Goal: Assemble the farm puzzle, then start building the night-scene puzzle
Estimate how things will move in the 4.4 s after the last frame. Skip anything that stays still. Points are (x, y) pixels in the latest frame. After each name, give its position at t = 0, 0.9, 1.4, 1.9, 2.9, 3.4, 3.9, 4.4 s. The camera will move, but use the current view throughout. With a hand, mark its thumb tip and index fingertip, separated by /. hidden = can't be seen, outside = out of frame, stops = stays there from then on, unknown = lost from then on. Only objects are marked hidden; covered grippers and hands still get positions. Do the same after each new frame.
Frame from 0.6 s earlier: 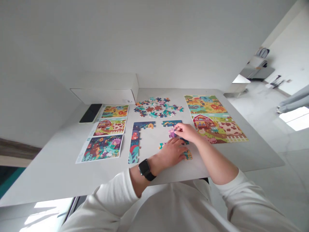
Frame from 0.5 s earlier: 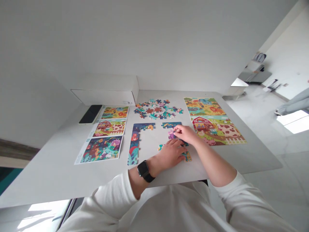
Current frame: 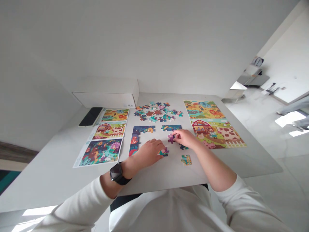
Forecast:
teal and pink puzzle piece: (179, 113) (179, 113) (179, 114) (182, 115) (177, 136) (168, 142) (160, 139) (161, 140)
left hand: (162, 156)/(165, 150) (159, 157)/(161, 152) (163, 157)/(164, 155) (163, 156)/(165, 154) (160, 152)/(163, 148) (162, 143)/(162, 147) (154, 139)/(156, 143) (158, 142)/(159, 140)
right hand: (174, 140)/(171, 137) (179, 129)/(178, 127) (179, 115)/(182, 113) (181, 114)/(183, 113) (174, 132)/(173, 131) (166, 137)/(165, 135) (172, 142)/(170, 139) (174, 142)/(171, 140)

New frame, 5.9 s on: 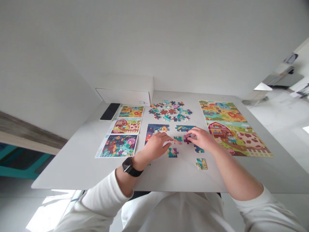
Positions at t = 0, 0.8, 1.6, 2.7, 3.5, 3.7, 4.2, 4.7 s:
pink and dark purple puzzle piece: hidden hidden (185, 113) (185, 109) (197, 134) stops
left hand: (170, 143)/(173, 142) (172, 155)/(175, 153) (173, 149)/(175, 148) (176, 152)/(175, 152) (174, 148)/(176, 148) stops
right hand: (188, 138)/(186, 136) (184, 143)/(179, 140) (185, 115)/(183, 112) (181, 106)/(184, 104) (196, 130)/(193, 128) (198, 133)/(194, 128) (196, 134)/(195, 131) (196, 135)/(196, 130)

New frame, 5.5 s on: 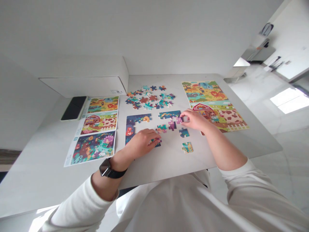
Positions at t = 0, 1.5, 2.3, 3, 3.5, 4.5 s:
right hand: (182, 123)/(180, 119) (182, 123)/(178, 120) (185, 126)/(183, 127) (184, 127)/(185, 127) (185, 136)/(189, 135) (180, 126)/(178, 124)

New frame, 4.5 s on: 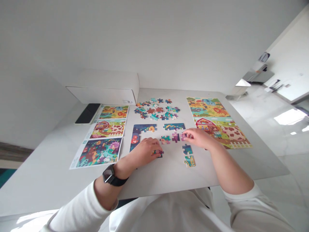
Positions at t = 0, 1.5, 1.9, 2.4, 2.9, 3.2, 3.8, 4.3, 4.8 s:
pink flower puzzle piece: hidden hidden hidden (161, 110) (161, 110) (162, 110) (162, 111) (170, 108) (184, 130)
right hand: (184, 139)/(182, 136) (171, 112)/(168, 111) (159, 114)/(159, 109) (163, 106)/(164, 103) (160, 113)/(160, 111) (160, 114)/(159, 110) (162, 115)/(161, 111) (170, 108)/(172, 106) (184, 128)/(184, 126)

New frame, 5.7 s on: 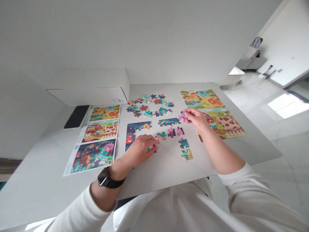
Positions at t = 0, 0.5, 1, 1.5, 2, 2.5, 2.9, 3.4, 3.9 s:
pink flower puzzle piece: (183, 117) (181, 117) (177, 119) (176, 120) (179, 119) (178, 119) (177, 123) stops
left hand: (156, 147)/(160, 145) (177, 145)/(177, 140) (173, 146)/(175, 141) (174, 147)/(175, 142) (173, 148)/(174, 143) (174, 148)/(174, 143) (186, 161)/(189, 159) (185, 159)/(186, 157) (186, 168)/(191, 156)
right hand: (183, 113)/(183, 112) (181, 117)/(181, 112) (179, 118)/(179, 116) (178, 119)/(178, 117) (180, 117)/(181, 115) (179, 117)/(180, 117) (177, 120)/(178, 119) stops

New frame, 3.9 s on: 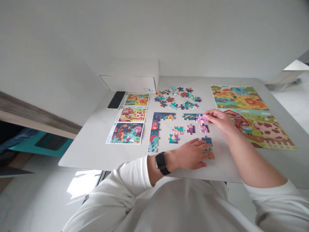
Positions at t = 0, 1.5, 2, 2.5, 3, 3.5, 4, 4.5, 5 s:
purple puzzle piece: (191, 130) (183, 127) stops
pink flower puzzle piece: (203, 119) (197, 124) (194, 127) (196, 127) stops
left hand: (207, 165)/(213, 155) (193, 143)/(191, 135) (196, 143)/(194, 131) (198, 143)/(197, 131) (198, 143)/(197, 132) (199, 144)/(198, 132) (198, 144)/(198, 132) (198, 144)/(199, 131) (205, 154)/(210, 144)
right hand: (203, 116)/(204, 115) (199, 123)/(199, 122) (205, 127)/(201, 124) (206, 130)/(199, 126) (204, 131)/(201, 127) (202, 131)/(199, 127) (202, 131)/(199, 128) (210, 122)/(206, 121) (208, 126)/(204, 123)

